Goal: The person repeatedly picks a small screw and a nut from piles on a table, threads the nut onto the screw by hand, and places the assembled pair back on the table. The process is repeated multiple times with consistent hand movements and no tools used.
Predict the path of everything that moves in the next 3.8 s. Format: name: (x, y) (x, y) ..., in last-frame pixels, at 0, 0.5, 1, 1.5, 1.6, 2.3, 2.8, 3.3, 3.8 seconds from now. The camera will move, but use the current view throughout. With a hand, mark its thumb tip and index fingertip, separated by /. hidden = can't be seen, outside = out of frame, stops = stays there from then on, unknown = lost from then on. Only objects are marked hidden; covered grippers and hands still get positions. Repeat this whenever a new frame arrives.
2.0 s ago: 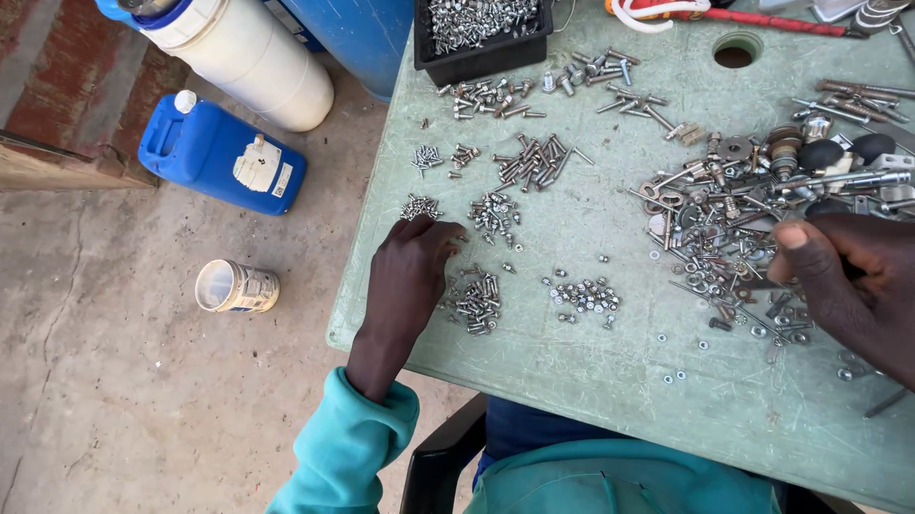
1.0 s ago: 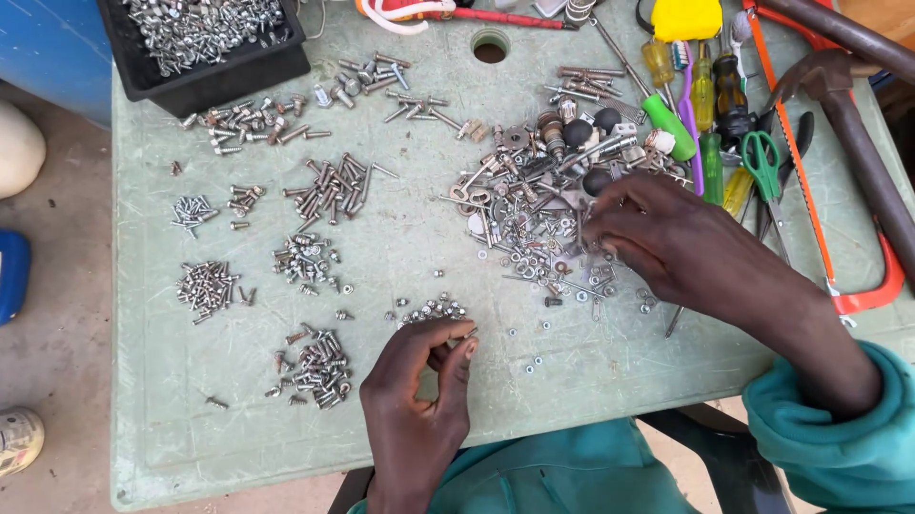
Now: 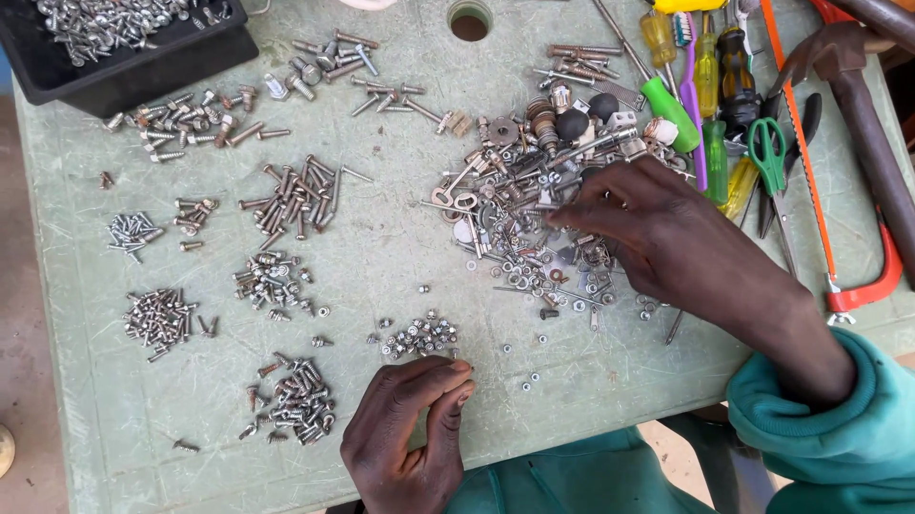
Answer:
small metal screw: (453, 356) (488, 369) (523, 384) (527, 377) (524, 376) (537, 362) (547, 366) (539, 367) (541, 373)
left hand: (458, 377)/(464, 376) (462, 383)/(467, 383) (508, 385)/(517, 390) (513, 379)/(520, 381) (513, 379)/(516, 380) (513, 364)/(530, 365) stops
right hand: (625, 240)/(553, 220) (579, 236)/(587, 230) (582, 240)/(572, 226) (576, 241)/(578, 231) (605, 235)/(608, 226) (556, 368)/(554, 346) (564, 342)/(564, 366) (593, 370)/(547, 365) (561, 353)/(570, 383)

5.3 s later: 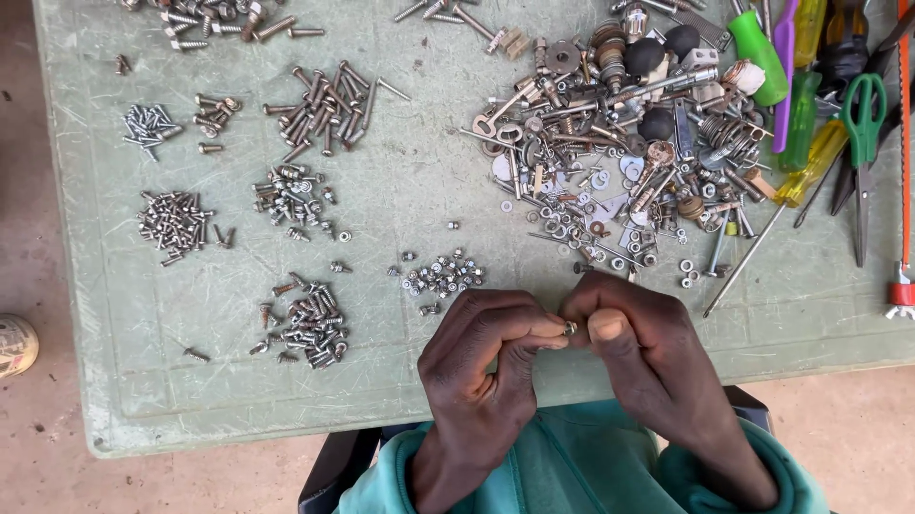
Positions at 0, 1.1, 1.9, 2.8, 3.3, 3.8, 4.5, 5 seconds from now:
small metal screw: (566, 328) (569, 337) hidden (560, 335) (559, 330) (555, 325) (560, 323) (334, 250)
small silver nut: (570, 328) (573, 337) hidden (564, 335) (564, 330) (558, 324) (562, 322) (336, 244)
left hand: (533, 317)/(557, 329) (539, 330)/(563, 335) (534, 324)/(555, 333) (536, 324)/(551, 339) (535, 322)/(553, 341) (530, 321)/(546, 336) (528, 330)/(543, 339) (325, 282)/(320, 260)
right hand: (593, 319)/(578, 343) (595, 326)/(580, 341) (581, 336)/(570, 342) (586, 345)/(568, 334) (645, 229)/(618, 220) (648, 158)/(629, 135) (633, 164)/(632, 159) (692, 207)/(690, 191)

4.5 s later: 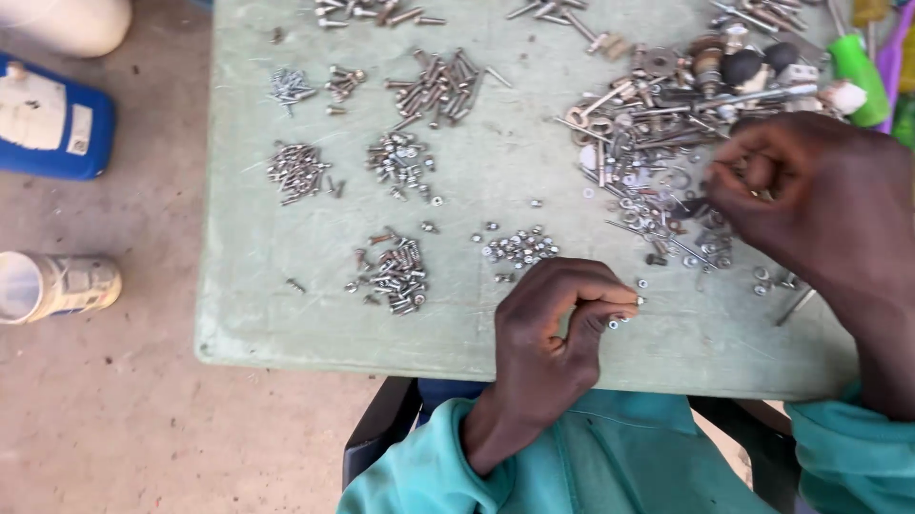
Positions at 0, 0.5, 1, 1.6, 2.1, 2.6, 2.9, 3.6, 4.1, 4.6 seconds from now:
small metal screw: (638, 301) (441, 207) hidden hidden (413, 209) stops
small silver nut: (640, 301) (443, 202) hidden hidden (410, 210) stops
small metal screw: hidden hidden hidden hidden hidden hidden hidden (531, 220) (604, 266) (675, 311)
left hand: (617, 291)/(630, 302) (435, 227)/(436, 206) (357, 172)/(373, 152) (374, 178)/(384, 176) (361, 176)/(380, 151) (349, 163)/(371, 145) (356, 171)/(378, 163) (521, 220)/(530, 204) (605, 268)/(607, 257) (664, 299)/(670, 303)
right hand: (725, 167)/(725, 161) (777, 221)/(775, 207) (778, 229)/(788, 211) (777, 227)/(790, 215) (766, 237)/(780, 222) (763, 237)/(768, 230) (763, 235)/(768, 228) (785, 270)/(802, 261) (741, 312)/(737, 292) (702, 316)/(706, 304)

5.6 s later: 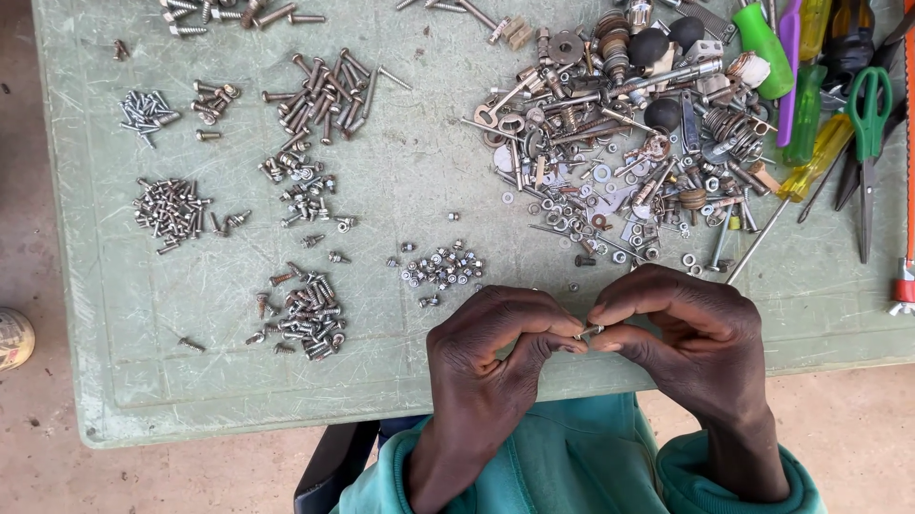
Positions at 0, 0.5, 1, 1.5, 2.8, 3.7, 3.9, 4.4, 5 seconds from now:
left hand: (571, 322)/(577, 328) (560, 318)/(580, 329) (563, 320)/(579, 330) (553, 323)/(579, 330) (554, 328)/(581, 343) (536, 325)/(570, 340) (540, 328)/(571, 341) (539, 339)/(571, 344) (537, 330)/(565, 344)
right hand: (594, 338)/(599, 319) (617, 321)/(601, 337) (605, 340)/(603, 337) (634, 317)/(602, 333) (603, 324)/(597, 355) (602, 331)/(584, 341) (596, 327)/(587, 338) (596, 320)/(586, 357) (604, 341)/(578, 341)

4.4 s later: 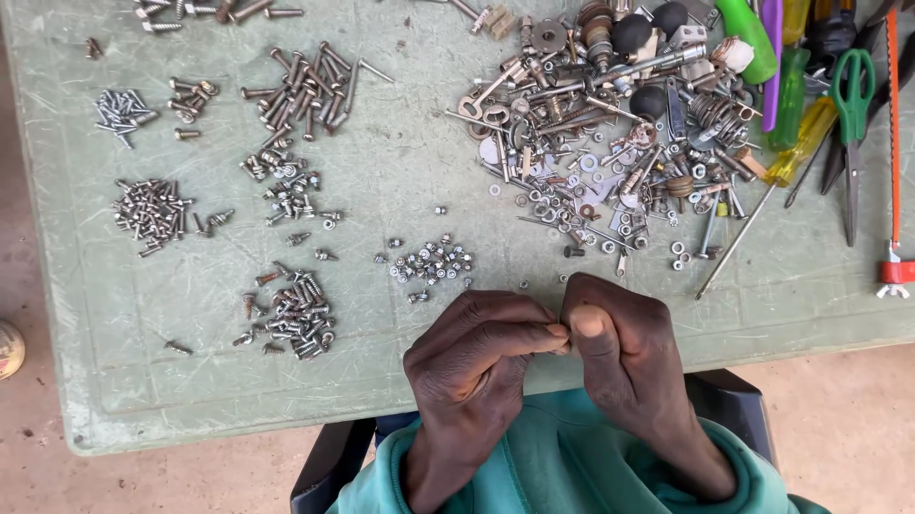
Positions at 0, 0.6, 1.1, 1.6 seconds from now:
right hand: (587, 313)/(580, 350) (594, 334)/(571, 335) (579, 327)/(569, 320) (578, 312)/(578, 338)

